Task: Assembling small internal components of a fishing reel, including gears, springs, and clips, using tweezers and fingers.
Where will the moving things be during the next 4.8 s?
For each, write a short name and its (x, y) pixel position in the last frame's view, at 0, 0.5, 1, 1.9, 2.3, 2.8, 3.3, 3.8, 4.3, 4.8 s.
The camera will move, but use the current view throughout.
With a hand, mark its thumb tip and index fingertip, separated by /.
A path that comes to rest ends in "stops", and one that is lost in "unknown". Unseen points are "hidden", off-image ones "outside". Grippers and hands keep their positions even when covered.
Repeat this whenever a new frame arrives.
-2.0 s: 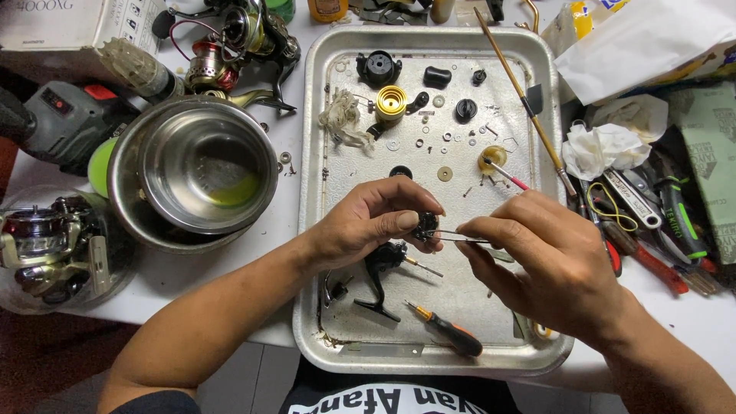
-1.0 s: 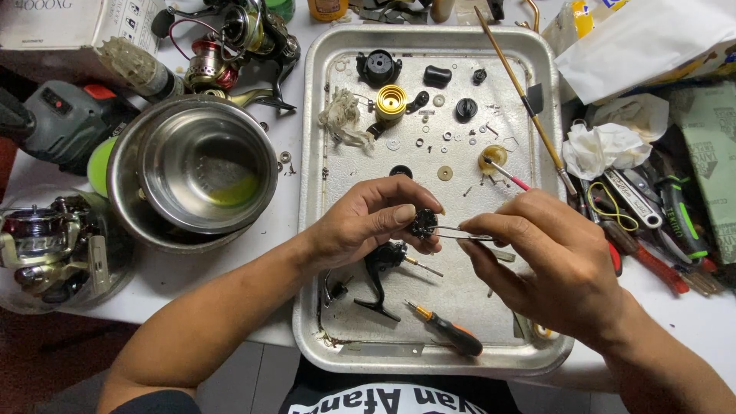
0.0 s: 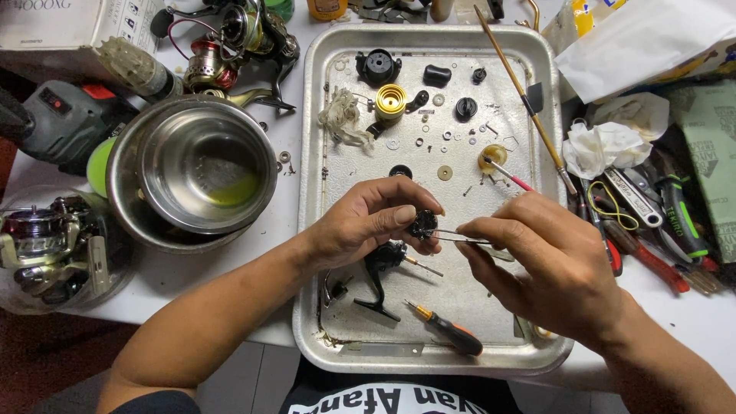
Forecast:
metal tweezers: (469, 238) (469, 239) (469, 239) (483, 233) (477, 242) (473, 241) (472, 243) (473, 244) (489, 219) (475, 233)
left hand: (411, 216)/(436, 212) (413, 218)/(438, 212) (413, 217)/(437, 213) (402, 208)/(434, 211) (398, 218)/(422, 205) (403, 224)/(417, 201) (407, 228)/(421, 205) (407, 229)/(421, 206) (400, 215)/(428, 197) (407, 223)/(431, 209)
right hand: (461, 246)/(466, 231) (460, 247)/(465, 232) (461, 247)/(466, 232) (474, 241)/(481, 224) (464, 248)/(472, 232) (465, 248)/(474, 235) (464, 248)/(471, 238) (463, 248)/(471, 238) (489, 230)/(497, 212) (436, 260)/(450, 205)

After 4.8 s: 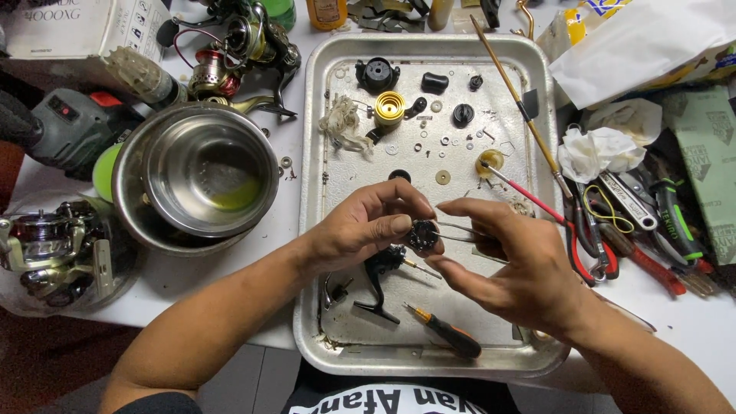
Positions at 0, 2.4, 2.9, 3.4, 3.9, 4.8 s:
small round black reel clutch housing: (422, 235) (404, 210) (372, 164) (382, 170) (387, 176) (392, 183)
metal tweezers: (471, 235) hidden (465, 196) (443, 196) stops
left hand: (405, 225)/(429, 212) (385, 205)/(410, 191) (351, 159)/(373, 142) (366, 165)/(387, 149) (370, 172)/(390, 156) (377, 180)/(394, 162)
right hand: (434, 262)/(447, 207) outside (451, 205)/(452, 185) (432, 205)/(431, 194) (437, 203)/(436, 198) (439, 209)/(436, 199)

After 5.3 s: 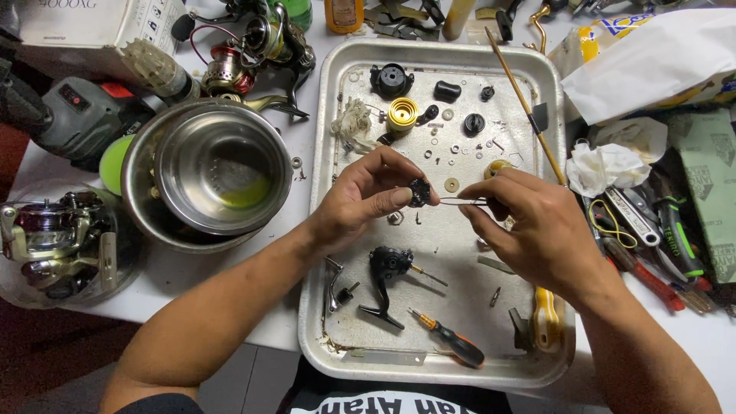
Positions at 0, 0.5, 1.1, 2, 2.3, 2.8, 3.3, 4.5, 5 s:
small round black reel clutch housing: (419, 193) (420, 194) (405, 194) (421, 223) stops
metal tweezers: (477, 201) (482, 206) (479, 211) (474, 240) (474, 241) (473, 243) (473, 242) (473, 244) (491, 221)
left hand: (412, 195)/(420, 175) (407, 196)/(417, 179) (391, 193)/(403, 178) (404, 219)/(426, 208) (407, 220)/(427, 212) (409, 221)/(426, 211) (412, 222)/(428, 211) (403, 215)/(429, 212) (406, 213)/(437, 206)
right hand: (463, 207)/(463, 199) (466, 213)/(465, 201) (462, 219)/(460, 207) (461, 245)/(457, 231) (457, 245)/(453, 231) (462, 248)/(456, 232) (461, 247)/(456, 231) (460, 251)/(460, 229) (462, 243)/(480, 206)

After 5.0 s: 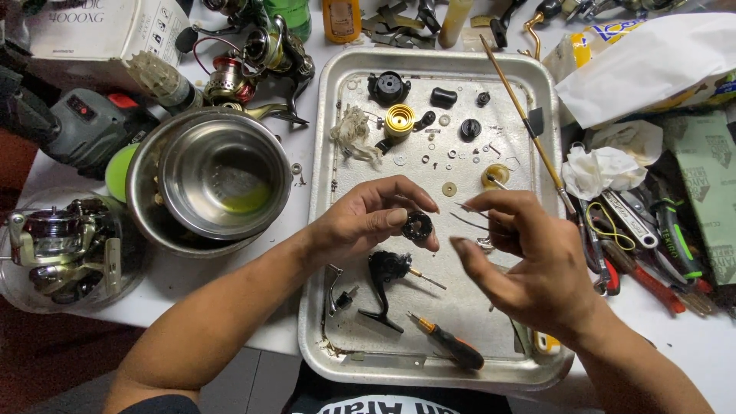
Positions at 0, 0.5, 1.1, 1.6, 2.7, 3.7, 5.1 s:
small round black reel clutch housing: (417, 225) (426, 233) (421, 218) (403, 182) stops
metal tweezers: (485, 223) (462, 241) (486, 211) (476, 193) (457, 193) (451, 196) (469, 193)
left hand: (401, 217)/(432, 210) (406, 223)/(447, 199) (403, 218)/(433, 179) (384, 182)/(405, 163) stops
right hand: (457, 245)/(474, 208) (425, 252)/(431, 217) (451, 238)/(472, 189) (466, 196)/(459, 182) (452, 199)/(442, 186) (443, 200)/(434, 190) (465, 195)/(459, 188)

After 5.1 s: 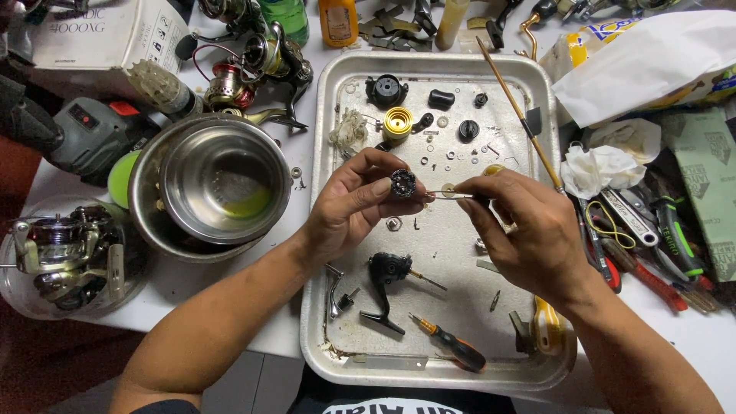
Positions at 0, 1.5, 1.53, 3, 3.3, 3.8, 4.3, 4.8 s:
small round black reel clutch housing: (403, 184) (411, 215) (411, 215) (411, 215) (409, 216) (410, 223) (420, 230) (424, 224)
metal tweezers: (467, 194) (453, 221) (453, 221) (455, 222) (463, 222) (502, 190) (462, 227) (460, 231)
left hand: (386, 182)/(401, 167) (394, 207)/(417, 202) (395, 207)/(417, 202) (397, 210)/(417, 204) (394, 210)/(416, 205) (395, 214)/(422, 210) (403, 222)/(430, 197) (402, 225)/(433, 187)
right hand: (463, 196)/(457, 190) (452, 225)/(448, 215) (452, 226)/(448, 215) (456, 227)/(449, 215) (464, 225)/(456, 215) (504, 201)/(506, 181) (426, 257)/(434, 196) (425, 243)/(429, 209)

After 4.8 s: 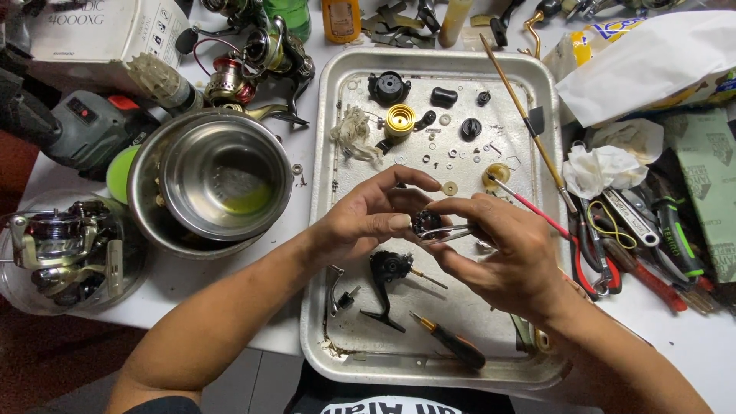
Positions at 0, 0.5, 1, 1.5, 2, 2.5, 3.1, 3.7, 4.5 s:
small round black reel clutch housing: (425, 223) (407, 191) (401, 183) (404, 185) (409, 186) (410, 193) (402, 196) stops
metal tweezers: (462, 230) (498, 180) (453, 197) (449, 195) (466, 190) (473, 201) (474, 203) (477, 201) (470, 209)
left hand: (404, 223)/(435, 186) (392, 193)/(405, 175) (384, 180)/(403, 164) (387, 183)/(403, 166) (399, 183)/(411, 164) (393, 194)/(406, 178) (385, 196)/(401, 180) stops
right hand: (426, 243)/(431, 208) (510, 173)/(479, 174) (449, 204)/(439, 188) (450, 201)/(437, 191) (467, 192)/(460, 181) (468, 207)/(470, 195) (479, 210)/(477, 197) (486, 199)/(465, 197) (463, 217)/(457, 210)

